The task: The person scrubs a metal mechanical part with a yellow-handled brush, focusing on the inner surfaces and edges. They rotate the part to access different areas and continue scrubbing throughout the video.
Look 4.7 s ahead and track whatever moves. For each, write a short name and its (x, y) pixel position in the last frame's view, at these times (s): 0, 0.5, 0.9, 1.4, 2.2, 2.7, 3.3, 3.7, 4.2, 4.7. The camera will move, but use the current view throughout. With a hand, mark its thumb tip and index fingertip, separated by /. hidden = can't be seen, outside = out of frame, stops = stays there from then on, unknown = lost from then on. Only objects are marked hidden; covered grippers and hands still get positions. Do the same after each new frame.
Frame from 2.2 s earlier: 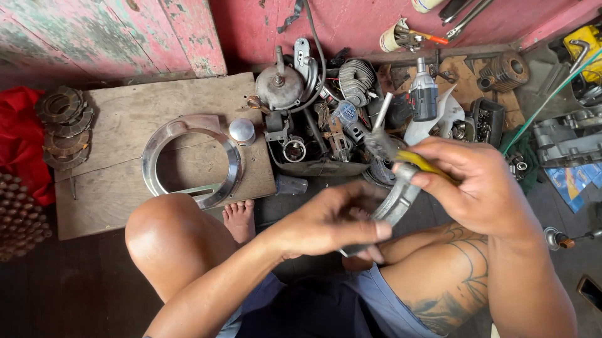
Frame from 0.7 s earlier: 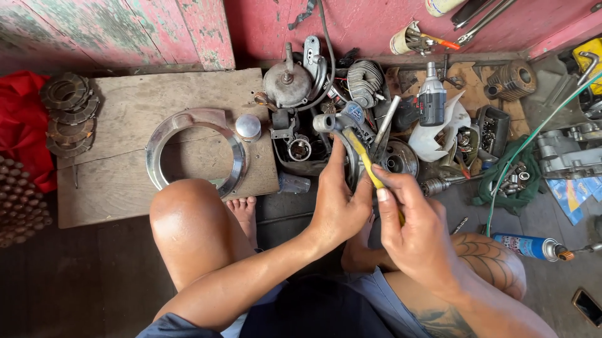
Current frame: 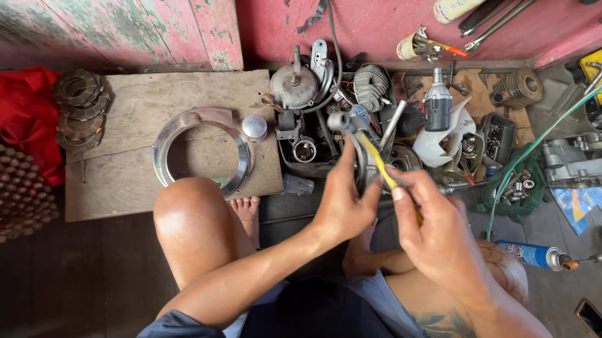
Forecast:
curved metal brake shoe: (364, 144) (351, 136) (327, 131) (344, 152) (345, 153) (352, 161) (364, 172) (371, 172) (377, 178) (362, 160)
yellow-handled brush: (384, 171) (376, 175) (363, 192) (376, 190) (372, 186) (373, 190) (378, 189) (381, 180) (377, 183) (369, 179)
left hand: (381, 176)/(364, 127) (308, 127)/(359, 125) (269, 116)/(324, 118) (300, 140)/(344, 140) (297, 137)/(342, 138) (310, 141)/(351, 146) (327, 138)/(369, 155) (328, 132)/(371, 146) (335, 140)/(386, 161) (313, 126)/(364, 138)
right hand: (398, 195)/(386, 175) (392, 200)/(381, 179) (377, 216)/(364, 190) (389, 210)/(379, 198) (383, 203)/(372, 188) (387, 205)/(373, 194) (393, 203)/(381, 195) (399, 190)/(384, 180) (395, 197)/(385, 183) (385, 196)/(381, 191)

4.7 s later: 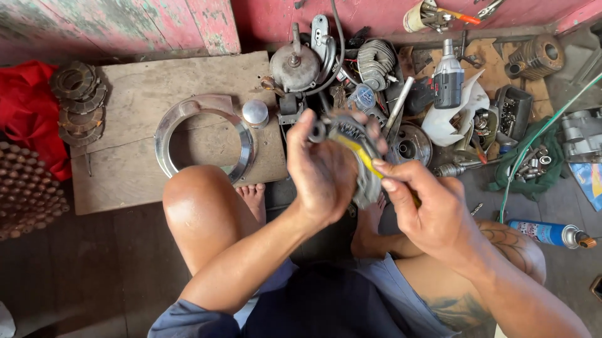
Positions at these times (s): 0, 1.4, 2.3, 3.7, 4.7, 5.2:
curved metal brake shoe: (361, 146) (323, 128) (313, 125) (336, 140) (353, 148) (369, 160)
yellow-handled brush: (372, 164) (366, 202) (370, 194) (376, 183) (385, 183) (382, 181)
left hand: (308, 113)/(363, 123) (262, 134)/(302, 111) (250, 125)/(297, 106) (279, 124)/(330, 121) (306, 118)/(355, 132) (331, 125)/(376, 144)
right hand: (389, 182)/(385, 177) (368, 215)/(365, 188) (380, 209)/(386, 234) (389, 196)/(389, 229) (399, 199)/(409, 227) (397, 199)/(407, 213)

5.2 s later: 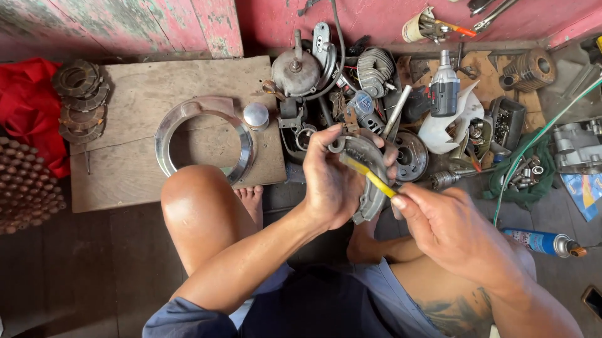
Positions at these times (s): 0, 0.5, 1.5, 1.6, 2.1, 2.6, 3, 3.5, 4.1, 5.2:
curved metal brake shoe: (373, 163) (367, 155) (364, 150) (354, 144) (365, 154) (347, 145) (352, 144) (354, 141) (374, 111) (366, 138)
yellow-handled brush: (383, 186) (394, 182) (375, 182) (393, 182) (377, 172) (388, 183) (378, 174) (376, 168) (380, 117) (369, 140)
left hand: (337, 128)/(379, 148) (333, 123)/(374, 139) (323, 123)/(366, 131) (308, 120)/(354, 125) (326, 125)/(363, 131) (309, 143)/(345, 132) (312, 139)/(347, 131) (306, 122)/(348, 119) (338, 68)/(391, 77) (330, 100)/(371, 118)
right hand: (396, 203)/(406, 217) (411, 199)/(418, 216) (387, 199)/(397, 212) (407, 201)/(408, 214) (388, 187)/(395, 196) (402, 199)/(408, 235) (390, 188)/(397, 221) (387, 180)/(385, 153) (401, 179)/(385, 121) (382, 193)/(375, 146)

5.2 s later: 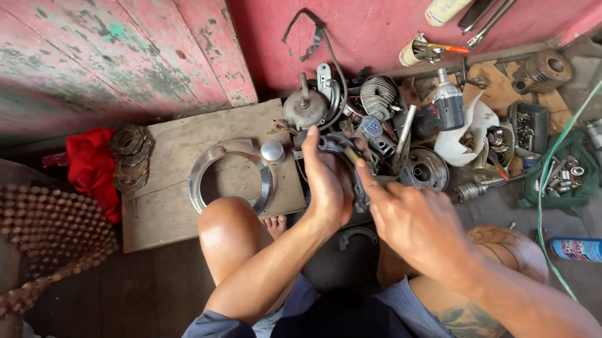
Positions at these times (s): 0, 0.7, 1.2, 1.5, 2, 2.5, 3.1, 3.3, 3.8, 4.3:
yellow-handled brush: (355, 159) (353, 156) (359, 159) (356, 158) (359, 160) (363, 164) (371, 176) (369, 179) (357, 161) (361, 174)
left hand: (313, 130)/(350, 140) (309, 136)/(348, 140) (314, 138)/(354, 141) (312, 137)/(351, 139) (313, 139)/(354, 141) (313, 139)/(350, 141) (309, 141)/(346, 140) (308, 138)/(346, 139) (311, 136)/(350, 140) (304, 138)/(343, 141)
right hand: (374, 204)/(361, 163) (375, 200)/(357, 160) (388, 207)/(366, 163) (381, 203)/(363, 162) (388, 207)/(366, 164) (394, 207)/(368, 168) (382, 205)/(362, 162) (393, 211)/(363, 170) (388, 206)/(363, 165) (375, 208)/(353, 163)

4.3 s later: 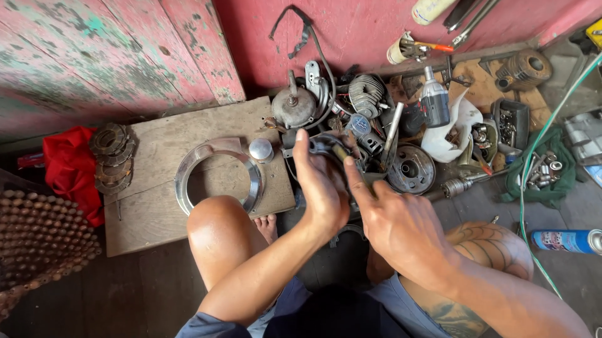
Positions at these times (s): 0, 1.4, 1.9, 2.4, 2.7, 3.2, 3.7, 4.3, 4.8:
curved metal brake shoe: (340, 153) (349, 155) (359, 168) (350, 164) (344, 159) (335, 152) (323, 147) (325, 149) (353, 160)
yellow-handled brush: (357, 174) (355, 155) (347, 157) (358, 171) (361, 177) (353, 168) (350, 176) (352, 172) (360, 158)
left hand: (299, 136)/(339, 140) (312, 138)/(350, 141) (324, 135)/(352, 145) (315, 133)/(350, 143) (302, 143)/(336, 142) (294, 148)/(323, 140) (274, 147)/(303, 133) (277, 148)/(307, 137) (312, 135)/(349, 141)
right hand: (370, 207)/(348, 162) (372, 200)/(358, 159) (380, 197)/(352, 162) (386, 219)/(363, 176) (374, 233)/(366, 181) (371, 220)/(358, 171) (366, 230)/(356, 178) (364, 226)/(357, 175) (378, 210)/(364, 163)

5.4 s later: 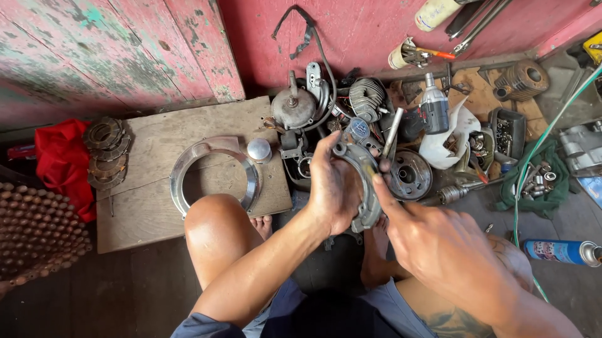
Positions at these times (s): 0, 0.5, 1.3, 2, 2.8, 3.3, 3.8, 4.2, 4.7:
curved metal brake shoe: (367, 173) (367, 178) (356, 167) (346, 169) (351, 172) (351, 172) (356, 175) stops
yellow-handled brush: (373, 174) (373, 170) (364, 170) (347, 174) (359, 173) (358, 178) (364, 183) (367, 183) (369, 185)
left hand: (337, 134)/(374, 157) (338, 137)/(370, 151) (322, 132)/(361, 146) (310, 127)/(352, 145) (318, 134)/(360, 144) (318, 134)/(354, 157) (323, 141)/(360, 159) (314, 148)/(351, 155) (312, 146)/(348, 154)
right hand: (396, 232)/(378, 180) (390, 225)/(375, 176) (374, 224)/(364, 171) (379, 222)/(347, 179) (379, 234)/(359, 180) (381, 241)/(359, 185) (383, 234)/(367, 186) (382, 231)/(371, 185) (384, 238)/(374, 187)

